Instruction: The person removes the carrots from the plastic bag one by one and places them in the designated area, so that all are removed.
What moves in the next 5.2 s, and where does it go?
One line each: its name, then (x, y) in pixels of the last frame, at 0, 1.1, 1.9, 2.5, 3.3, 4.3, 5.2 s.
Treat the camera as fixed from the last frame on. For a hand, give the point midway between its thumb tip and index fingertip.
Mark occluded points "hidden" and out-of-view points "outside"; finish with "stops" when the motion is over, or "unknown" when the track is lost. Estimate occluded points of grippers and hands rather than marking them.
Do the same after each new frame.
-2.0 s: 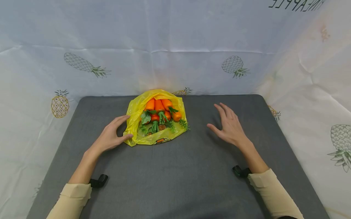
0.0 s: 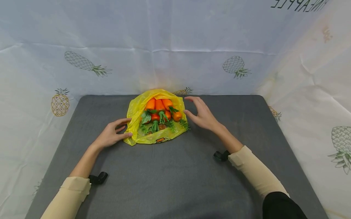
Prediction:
orange carrot with dark green leaves: (167, 104) (167, 104) (168, 104) (168, 104) (171, 104) (177, 103) (195, 98)
right hand: (184, 104) (168, 103) (166, 104) (166, 103) (173, 106) (182, 107) (200, 102)

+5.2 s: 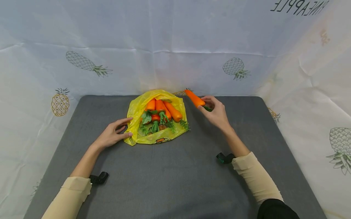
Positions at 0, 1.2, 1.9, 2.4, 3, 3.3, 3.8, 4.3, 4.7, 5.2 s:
orange carrot with dark green leaves: (196, 99) (198, 103) stops
right hand: (200, 103) (200, 107) (200, 110) (201, 108) (193, 108) (185, 110) (178, 113) (175, 113) (174, 114) (173, 115)

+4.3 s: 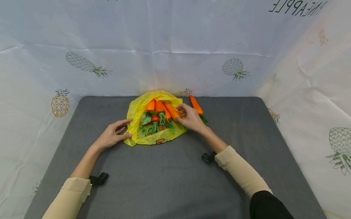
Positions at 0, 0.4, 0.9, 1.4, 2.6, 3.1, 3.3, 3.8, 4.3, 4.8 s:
light orange carrot with green sprig: (173, 113) (173, 112) (174, 112) (174, 111) (176, 111) (179, 109) (183, 106) (196, 102) (204, 99) (209, 101)
right hand: (175, 114) (174, 115) (173, 116) (173, 114) (177, 114) (180, 113) (185, 111) (198, 107) (207, 104) (211, 105)

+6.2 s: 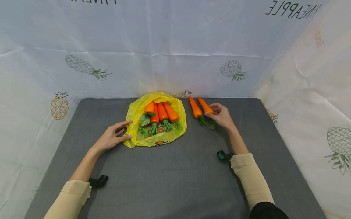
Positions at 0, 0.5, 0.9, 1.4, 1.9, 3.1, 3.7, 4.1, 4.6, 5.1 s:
right hand: (208, 110) (207, 110) (208, 110) (208, 107) (203, 104) (182, 109) (176, 110) (172, 113) (170, 116) (169, 115)

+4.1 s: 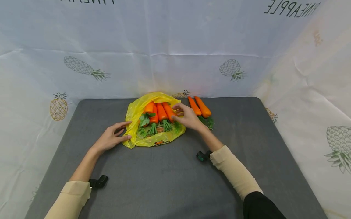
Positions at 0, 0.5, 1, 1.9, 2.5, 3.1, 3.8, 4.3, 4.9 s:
long orange carrot with green sprig: (171, 113) (170, 112) (170, 113) (169, 112) (168, 113) (181, 104) (201, 98) (210, 99) (213, 103)
right hand: (171, 113) (169, 116) (168, 115) (170, 115) (171, 117) (185, 109) (205, 102) (214, 102) (217, 106)

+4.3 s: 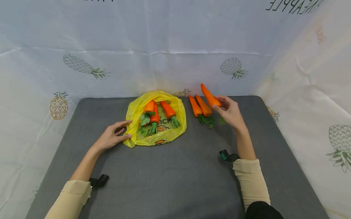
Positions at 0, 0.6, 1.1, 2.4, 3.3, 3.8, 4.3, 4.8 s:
long orange carrot with green sprig: (211, 98) (214, 102) (213, 104) stops
right hand: (214, 101) (217, 105) (216, 107) (216, 107) (213, 101) (203, 99) (193, 100) (185, 103)

